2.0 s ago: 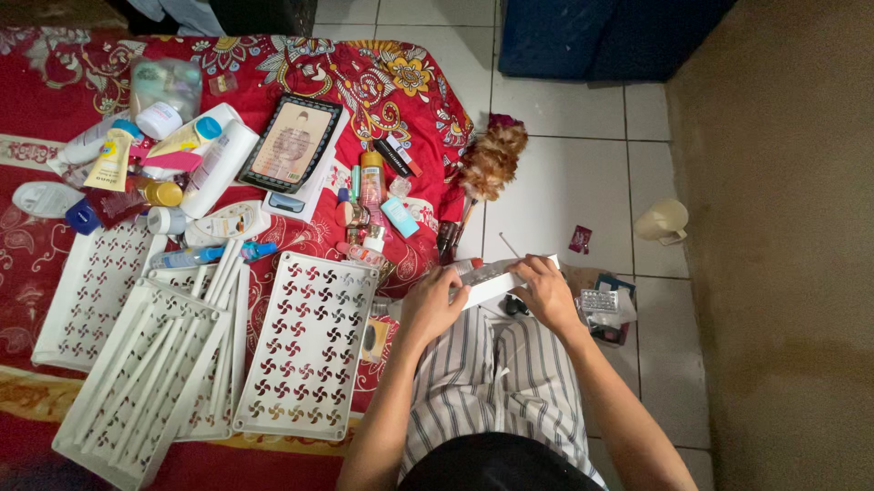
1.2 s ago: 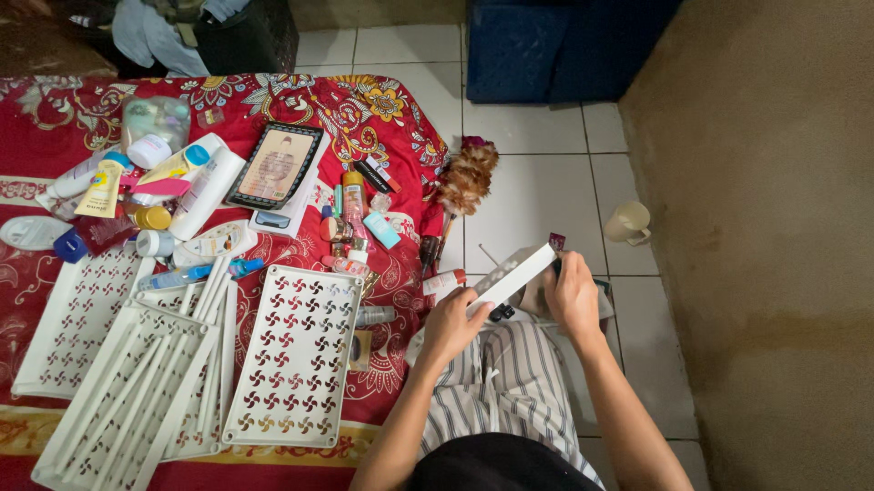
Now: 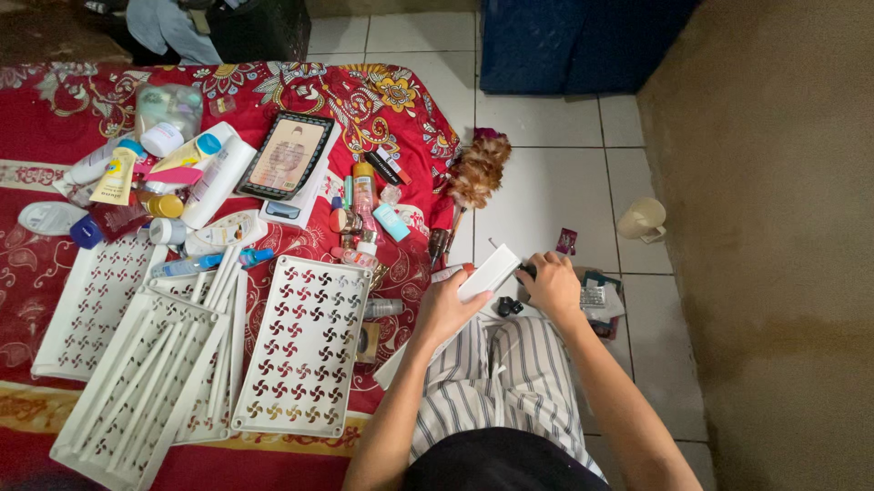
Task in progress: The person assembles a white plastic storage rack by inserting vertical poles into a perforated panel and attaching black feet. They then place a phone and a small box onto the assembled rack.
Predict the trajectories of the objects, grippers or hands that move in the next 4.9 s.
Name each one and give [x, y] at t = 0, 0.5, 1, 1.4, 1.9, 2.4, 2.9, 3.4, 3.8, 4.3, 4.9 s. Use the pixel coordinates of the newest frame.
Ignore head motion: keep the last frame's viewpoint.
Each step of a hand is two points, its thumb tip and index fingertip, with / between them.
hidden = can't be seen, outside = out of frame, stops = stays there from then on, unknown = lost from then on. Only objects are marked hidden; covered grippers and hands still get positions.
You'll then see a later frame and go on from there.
white perforated plastic tray: [462, 300] [463, 302] [452, 290] [471, 288] [474, 274] [478, 262] [412, 220] [420, 230] [434, 221] [421, 251] [411, 244]
brown feather duster: [477, 173] [477, 173] [477, 173] [477, 173] [477, 173] [477, 173] [465, 164] [480, 156] [432, 211] [468, 245] [524, 267]
black caster wheel: [527, 271] [526, 281] [550, 301] hidden hidden hidden hidden hidden [558, 302] stops
left hand: [489, 292]/[474, 275] [484, 295]/[469, 273] [477, 286]/[463, 272] [500, 303]/[491, 287] [503, 310]/[511, 302] [422, 274]/[417, 266] [398, 245]/[385, 233] [397, 246]/[386, 239] [416, 246]/[386, 234] [405, 274]/[389, 252] [391, 273]/[364, 247]
right hand: [519, 274]/[534, 264] [514, 285]/[533, 269] [534, 300]/[542, 299] [526, 307]/[535, 297] [533, 291]/[548, 256] [544, 265]/[540, 241] [453, 242]/[448, 234] [479, 232]/[482, 223] [507, 283]/[501, 264] [546, 310]/[532, 295] [595, 321]/[584, 309]

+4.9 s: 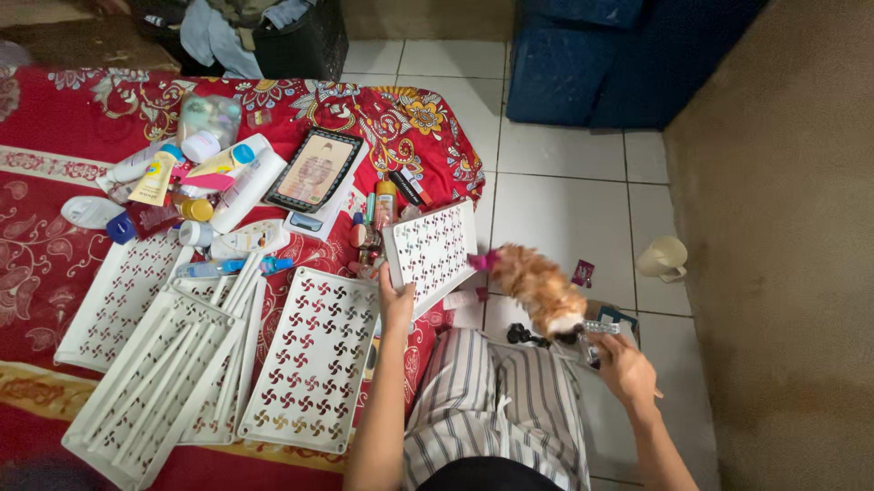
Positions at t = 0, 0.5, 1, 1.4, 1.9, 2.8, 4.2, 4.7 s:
white perforated plastic tray: [433, 256] [437, 259] [444, 269] [448, 274] [444, 253] [446, 268] [453, 261] [453, 242]
brown feather duster: [538, 289] [498, 282] [526, 264] [528, 255] [486, 288] [509, 215] [490, 174] [490, 174]
white plastic pole: hidden hidden hidden hidden hidden hidden [535, 333] [533, 289]
left hand: [412, 281]/[389, 255] [416, 284]/[395, 258] [421, 293]/[403, 268] [423, 295]/[409, 269] [414, 286]/[399, 259] [428, 283]/[409, 264] [432, 275]/[417, 262] [438, 256]/[421, 247]
right hand: [600, 347]/[591, 334] [577, 350]/[566, 329] [583, 331]/[576, 314] [582, 327]/[575, 310] [579, 346]/[570, 330] [547, 291]/[543, 275] [496, 328]/[496, 318] [516, 294]/[509, 280]

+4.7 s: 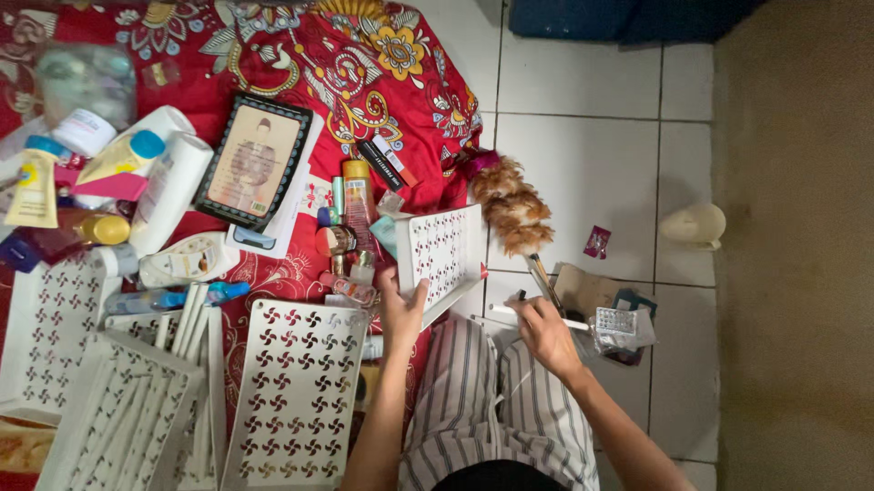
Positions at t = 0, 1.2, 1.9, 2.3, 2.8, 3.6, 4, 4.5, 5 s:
white perforated plastic tray: [442, 259] [512, 290] [505, 286] [497, 277] [484, 275] [482, 275] [459, 254] [447, 239] [436, 244]
white plastic pole: [542, 318] [593, 450] [574, 406] [577, 375] [568, 374] [561, 361] [550, 343] [523, 313] [513, 324]
left hand: [424, 280]/[402, 267] [459, 334]/[445, 300] [462, 324]/[445, 299] [463, 317]/[448, 300] [453, 316]/[440, 298] [454, 311]/[447, 300] [446, 296]/[426, 281] [435, 287]/[420, 272] [422, 295]/[408, 281]
right hand: [521, 322]/[512, 305] [492, 425]/[497, 413] [488, 386]/[492, 374] [490, 376]/[504, 367] [487, 377]/[488, 365] [489, 373]/[483, 355] [474, 359]/[481, 342] [495, 317]/[499, 313] [495, 322]/[492, 309]

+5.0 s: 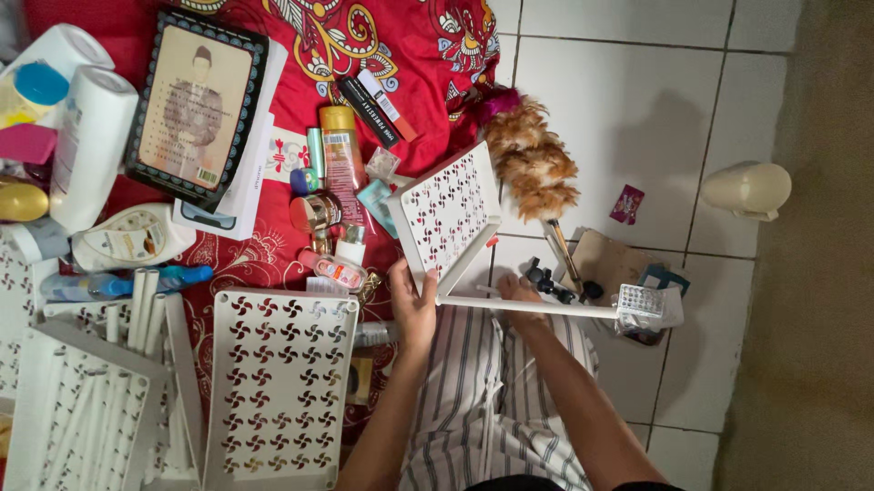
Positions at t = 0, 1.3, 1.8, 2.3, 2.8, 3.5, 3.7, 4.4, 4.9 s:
white perforated plastic tray: [448, 215] [523, 368] [527, 372] [533, 378] [532, 365] [526, 358] [525, 359] [543, 336] [634, 256]
white plastic pole: [529, 307] outside outside outside [583, 478] [579, 464] [578, 461] [558, 487] [532, 440]
white plastic pole: [489, 289] [605, 375] [679, 463] [673, 442] [676, 416] [648, 378] [657, 403] [635, 391] [623, 419]
left hand: [431, 272]/[416, 256] [503, 347]/[472, 308] [506, 353]/[466, 315] [515, 364]/[483, 325] [518, 338]/[497, 304] [513, 327]/[482, 292] [509, 331]/[486, 293] [549, 348]/[532, 308] [565, 373]/[554, 351]
right hand: [505, 295]/[503, 280] [522, 351]/[549, 318] [559, 425]/[573, 401] [572, 400]/[571, 374] [573, 387]/[565, 368] [545, 344]/[564, 331] [543, 370]/[557, 350] [618, 327]/[617, 303] [668, 307]/[675, 275]

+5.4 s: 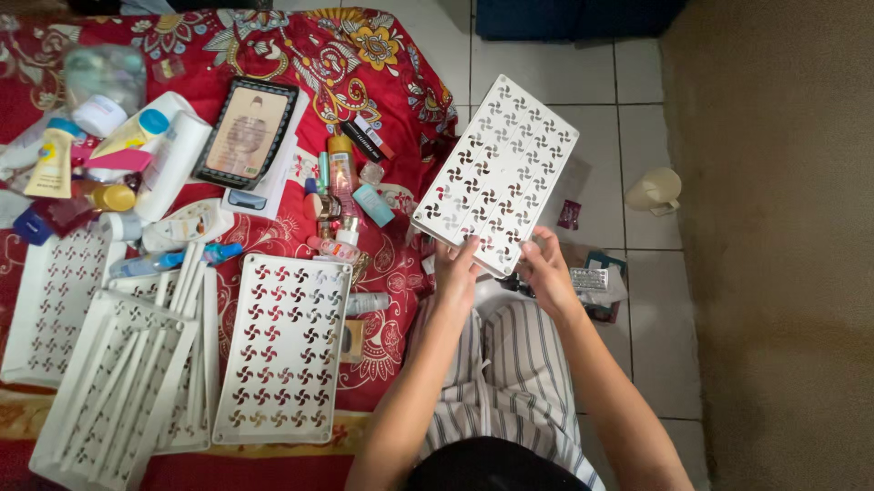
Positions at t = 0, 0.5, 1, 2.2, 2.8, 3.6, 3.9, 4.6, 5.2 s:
white perforated plastic tray: [497, 175] [495, 178] [503, 189] [510, 204] [499, 212] [487, 207] [496, 201] [509, 196] [510, 204]
white plastic pole: hidden hidden hidden [413, 310] [407, 317] [408, 308] [405, 295] [417, 243] [410, 242]
white plastic pole: hidden hidden hidden [362, 209] [357, 225] [362, 220] [377, 203] [420, 172] [418, 168]
black caster wheel: hidden hidden [521, 278] [527, 340] [519, 342] [512, 320] [514, 291] [506, 274] [496, 277]
left hand: [476, 243]/[453, 222] [473, 228]/[456, 212] [476, 234]/[458, 216] [482, 259]/[454, 234] [477, 260]/[440, 234] [474, 248]/[438, 230] [494, 239]/[465, 217] [502, 230]/[490, 215] [495, 233]/[479, 215]
right hand: [530, 248]/[528, 234] [504, 275]/[506, 267] [515, 272]/[511, 267] [517, 352]/[523, 324] [517, 360]/[519, 325] [511, 337]/[512, 306] [509, 289]/[522, 272] [519, 291]/[518, 282] [527, 272]/[533, 265]

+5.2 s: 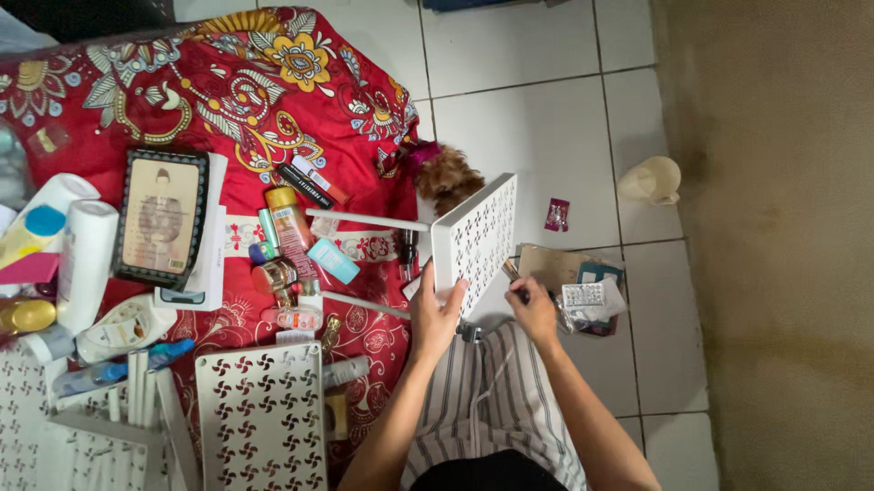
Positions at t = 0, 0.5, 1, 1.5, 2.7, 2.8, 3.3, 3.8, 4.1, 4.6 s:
white perforated plastic tray: [477, 245] [497, 320] [496, 375] [486, 358] [496, 361] [493, 362] [492, 378] [481, 364] [483, 361] [493, 371]
white plastic pole: [371, 306] [354, 354] [334, 404] [335, 390] [351, 384] [351, 384] [347, 397] [326, 384] [334, 383] [356, 393]
white plastic pole: [369, 220] [379, 243] [367, 288] [379, 274] [392, 271] [393, 271] [392, 279] [384, 264] [387, 266] [392, 278]
black caster wheel: [470, 331] [450, 418] [448, 478] [458, 460] [458, 451] [459, 449] [460, 469] [458, 456] [458, 451] [472, 454]
black caster wheel: [522, 295] [515, 355] [520, 425] [528, 392] [516, 357] [524, 350] [526, 390] [527, 354] [524, 356] [526, 322]
left hand: [463, 283]/[444, 261] [462, 352]/[438, 308] [464, 409]/[439, 360] [475, 395]/[454, 349] [477, 384]/[458, 337] [477, 382]/[455, 335] [480, 397]/[461, 347] [475, 392]/[462, 344] [474, 382]/[456, 336] [484, 386]/[460, 333]
right hand: [507, 296]/[513, 287] [504, 368]/[505, 336] [502, 443]/[511, 404] [508, 408]/[531, 372] [519, 349]/[534, 350] [513, 363]/[534, 341] [516, 398]/[527, 374] [525, 333]/[520, 339] [503, 377]/[528, 337] [523, 327]/[528, 338]

